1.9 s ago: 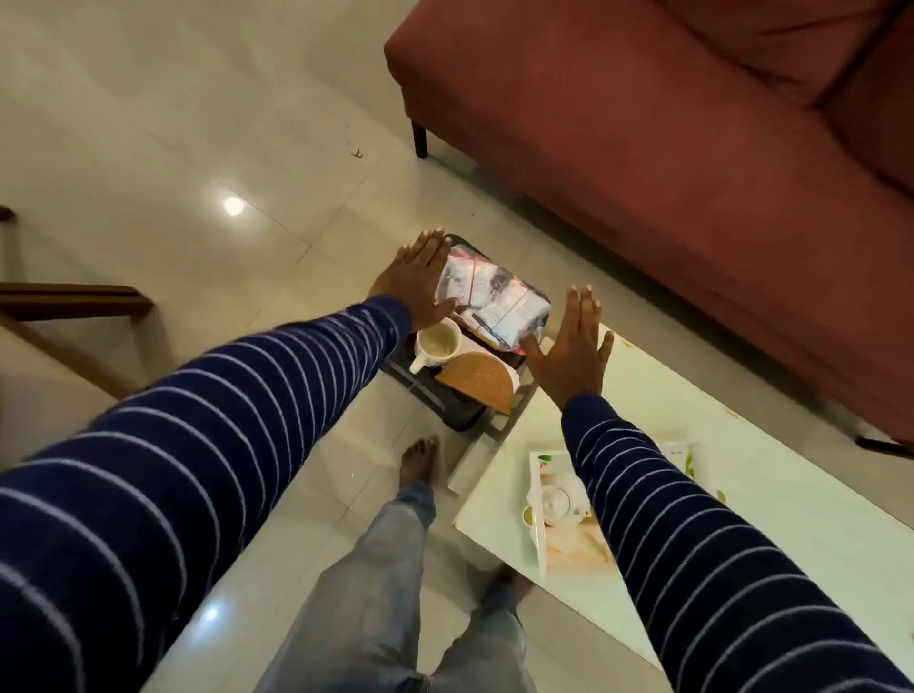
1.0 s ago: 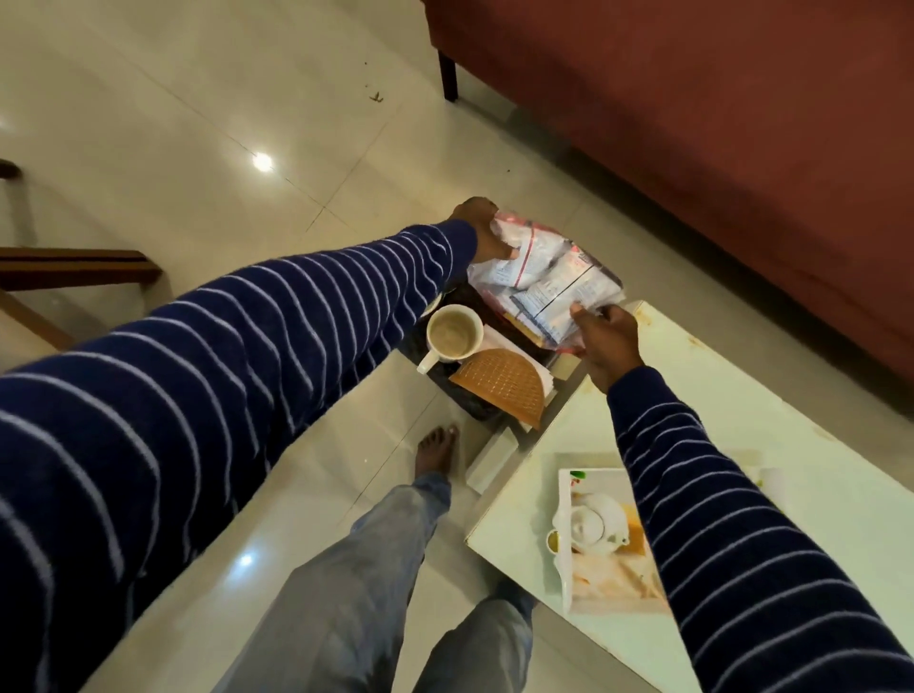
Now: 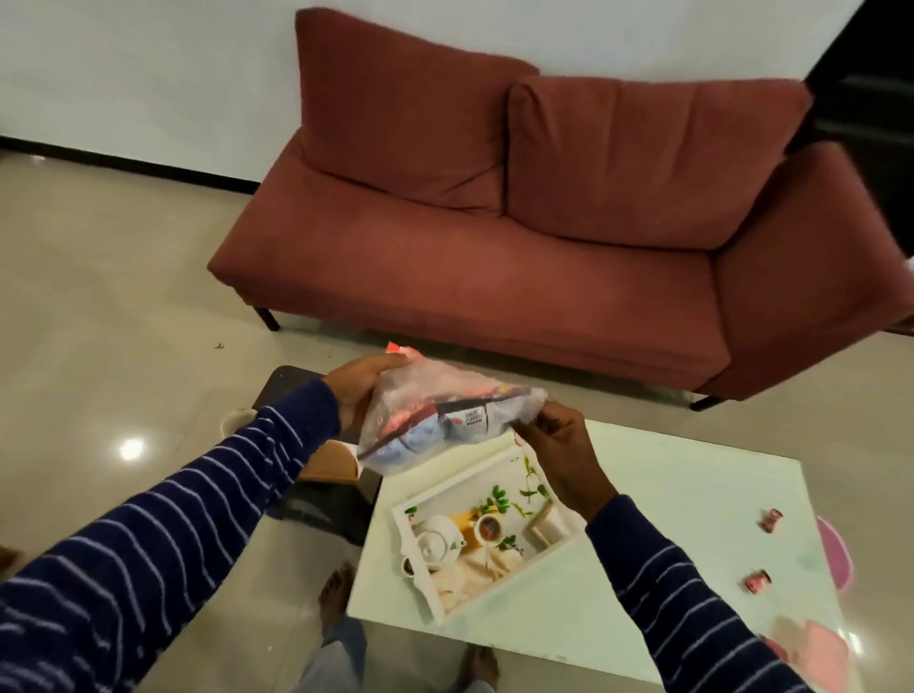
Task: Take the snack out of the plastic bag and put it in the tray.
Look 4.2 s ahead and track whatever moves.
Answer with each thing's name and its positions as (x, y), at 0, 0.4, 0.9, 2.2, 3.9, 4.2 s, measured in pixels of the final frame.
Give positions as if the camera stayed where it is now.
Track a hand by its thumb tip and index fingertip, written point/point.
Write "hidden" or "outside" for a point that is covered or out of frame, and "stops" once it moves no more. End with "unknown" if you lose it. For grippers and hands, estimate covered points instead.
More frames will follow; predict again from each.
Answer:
clear zip bag with red seal: (443, 409) (546, 418) (567, 479) (610, 376) (691, 568) (653, 568)
left hand: (417, 356)/(430, 384) (492, 353)/(509, 375) (529, 362)/(546, 380) (530, 187)/(541, 232) (570, 454)/(620, 458) (593, 483)/(635, 440)
right hand: (513, 421)/(504, 406) (629, 461)/(605, 440) (543, 346)/(521, 317) (771, 326)/(753, 325) (671, 454)/(691, 453) (629, 481)/(638, 438)

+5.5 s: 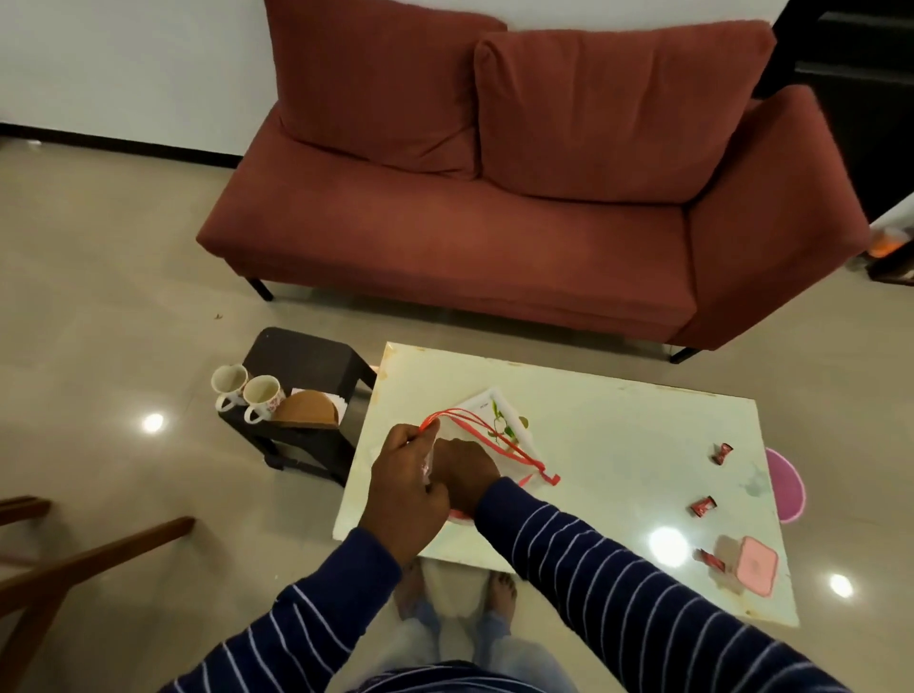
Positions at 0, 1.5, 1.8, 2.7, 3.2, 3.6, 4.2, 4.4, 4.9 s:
clear zip bag with red seal: (486, 457) (416, 471) (434, 464) (447, 464) (441, 459) (447, 457) (453, 466) (451, 462) (446, 478)
black salted peanuts packet: hidden (411, 486) (430, 484) (453, 476) (466, 471) (530, 458) (527, 451) stops
left hand: (433, 480)/(432, 418) (386, 501)/(390, 464) (405, 495)/(410, 459) (451, 490)/(431, 453) (438, 468)/(419, 444) (432, 486)/(416, 445) (447, 495)/(430, 449) (447, 493)/(429, 448) (470, 520)/(458, 470)
right hand: (433, 475)/(439, 477) (519, 421)/(507, 414) (497, 418)/(501, 411) (438, 483)/(446, 490) (491, 479)/(477, 461) (556, 450)/(535, 443) (555, 444)/(529, 427) (526, 426)/(521, 412) (471, 488)/(471, 492)

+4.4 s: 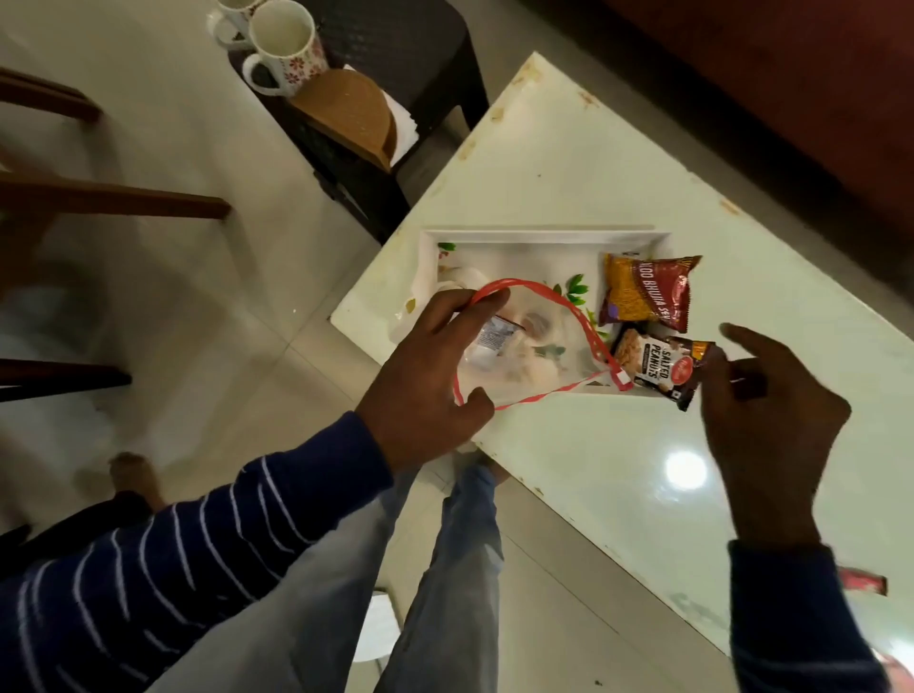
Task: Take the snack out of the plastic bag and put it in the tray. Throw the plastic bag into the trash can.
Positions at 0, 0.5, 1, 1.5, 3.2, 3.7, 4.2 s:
clear zip bag with red seal: (526, 343) (500, 365) (463, 341) (491, 338) hidden outside outside
red and yellow snack packet: (494, 339) (455, 341) (543, 368) (781, 305) hidden (615, 334) (615, 334)
left hand: (486, 390)/(496, 293) (502, 461)/(529, 370) (512, 480)/(490, 310) (424, 374)/(424, 325) unknown
right hand: (718, 355)/(728, 319) (535, 387)/(530, 388) (518, 400)/(527, 377) (763, 329)/(787, 308) unknown

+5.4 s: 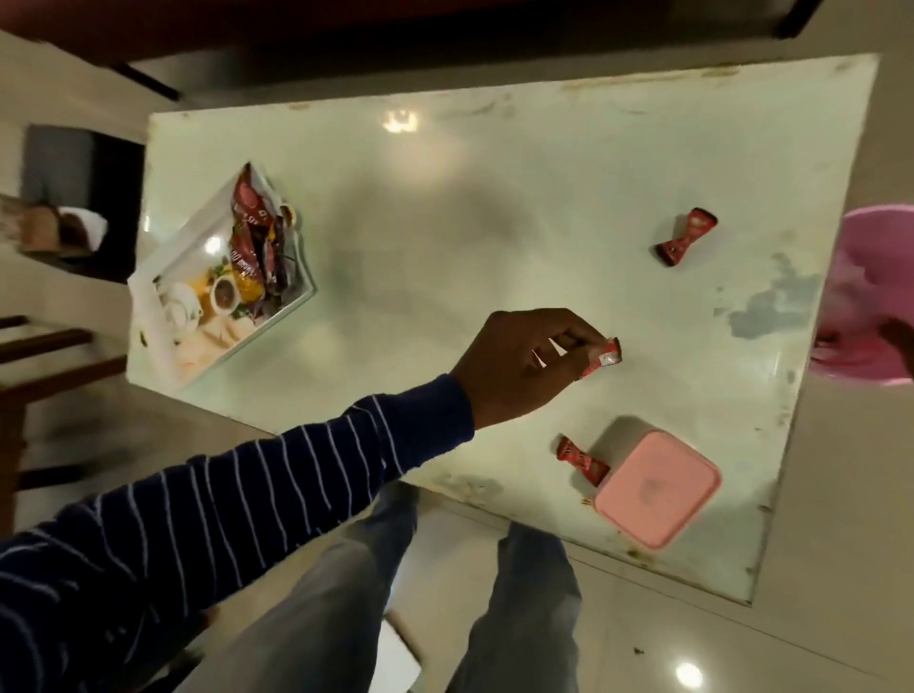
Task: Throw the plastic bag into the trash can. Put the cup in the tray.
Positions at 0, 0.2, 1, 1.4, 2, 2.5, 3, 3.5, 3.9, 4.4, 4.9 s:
white floral mug: outside outside outside outside outside outside outside (27, 228) (131, 283) (141, 279) (146, 284)
left hand: (589, 351)/(597, 347) (519, 316)/(527, 297) outside outside outside outside outside outside/(13, 255) (97, 303)/(112, 301) (103, 300)/(114, 289) outside

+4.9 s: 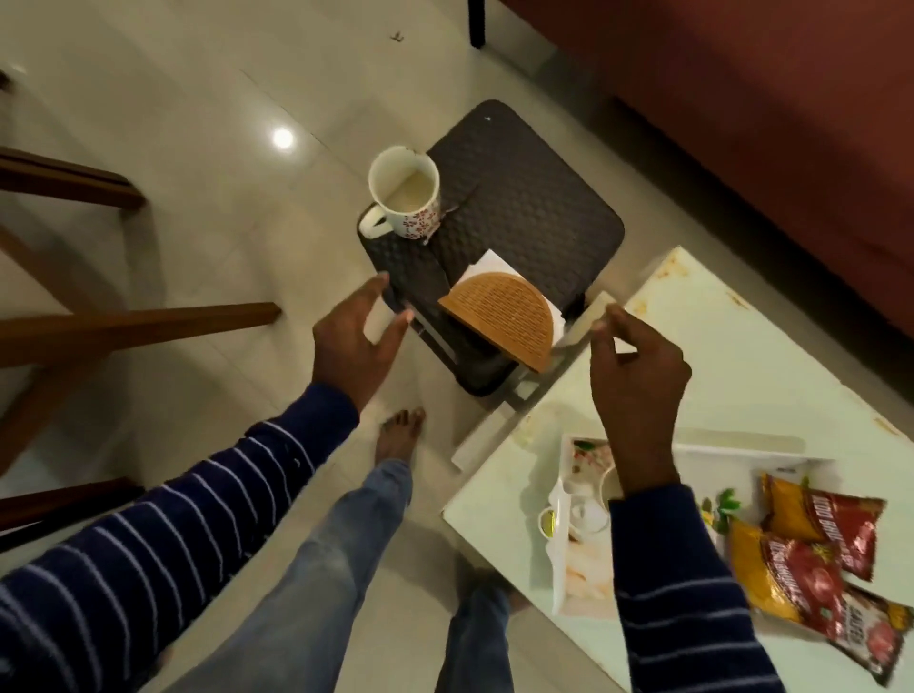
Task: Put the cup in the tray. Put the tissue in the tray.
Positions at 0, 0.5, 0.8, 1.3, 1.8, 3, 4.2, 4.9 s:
white floral mug: (406, 190) (410, 187) (422, 182) (658, 352) (702, 649) (641, 590) stops
brown semicircular napkin holder: (503, 316) (503, 316) (503, 316) (503, 316) (503, 316) (503, 316) (527, 321) (759, 574)
left hand: (402, 306)/(372, 271) (382, 227)/(378, 212) (393, 219)/(394, 223) (584, 391)/(584, 375) (641, 660)/(623, 648) (563, 536)/(548, 515) (491, 297)/(484, 278) (731, 521)/(778, 512)
right hand: (594, 310)/(602, 293) (432, 167)/(433, 166) (451, 163)/(447, 160) (723, 356)/(714, 329) (761, 683)/(752, 644) (731, 613)/(748, 597) (552, 376)/(559, 374) (735, 622)/(783, 623)

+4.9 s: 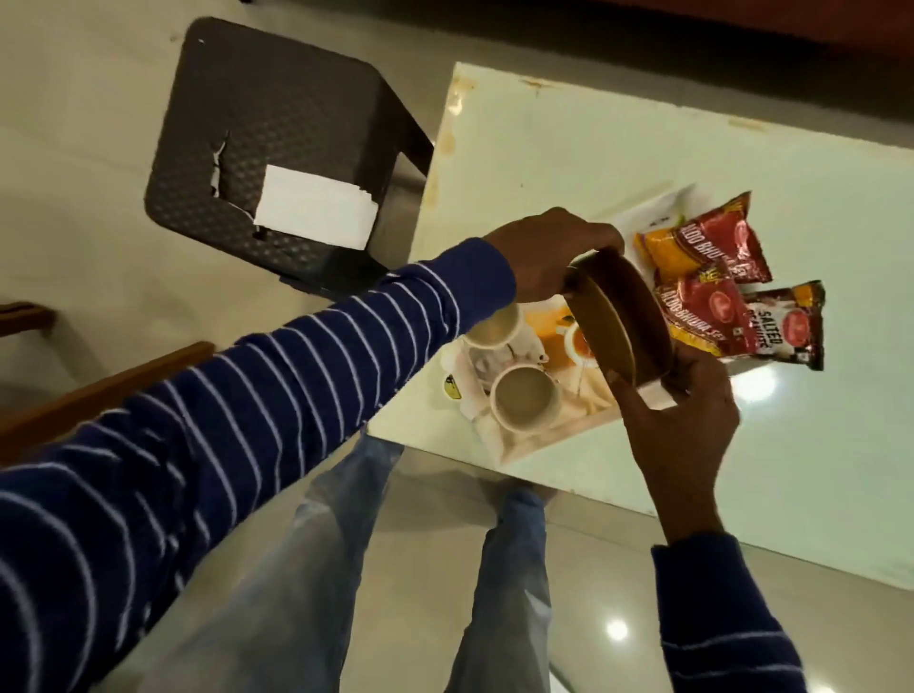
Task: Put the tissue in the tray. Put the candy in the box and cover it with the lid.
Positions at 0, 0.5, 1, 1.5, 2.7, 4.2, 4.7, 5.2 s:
red and yellow snack packet: (707, 246) (707, 246) (707, 246) (707, 246) (707, 246) (707, 246) (707, 246) (764, 247)
black salted peanuts packet: (784, 324) (784, 324) (784, 324) (784, 324) (784, 324) (784, 324) (784, 324) (845, 348)
red and yellow snack packet: (706, 310) (706, 310) (706, 310) (706, 310) (706, 310) (706, 310) (706, 310) (740, 324)
white floral mug: (494, 326) (494, 326) (494, 326) (494, 326) (494, 326) (494, 326) (494, 326) (526, 292)
white floral mug: (524, 397) (524, 397) (524, 397) (524, 397) (524, 397) (524, 397) (524, 397) (560, 381)
brown semicircular napkin holder: (618, 317) (598, 321) (587, 328) (587, 328) (587, 328) (587, 328) (587, 328) (631, 340)
white folded tissues: (316, 206) (316, 206) (316, 206) (329, 211) (625, 301) (600, 317) (600, 317) (657, 319)
white tray with teapot print: (586, 332) (586, 332) (586, 332) (586, 332) (586, 332) (586, 332) (586, 332) (636, 328)
left hand: (570, 283)/(610, 249) (552, 283)/(590, 265) (339, 198)/(320, 173) (288, 225)/(252, 193) (576, 281)/(593, 256) (402, 366)/(386, 365) (441, 383)/(454, 398) (476, 354)/(486, 377)
right hand: (611, 373)/(662, 351) (595, 372)/(636, 350) (563, 313)/(613, 280) (340, 217)/(370, 220) (650, 349)/(668, 345) (894, 337)/(888, 317) (787, 259)/(757, 265) (819, 292)/(803, 284)

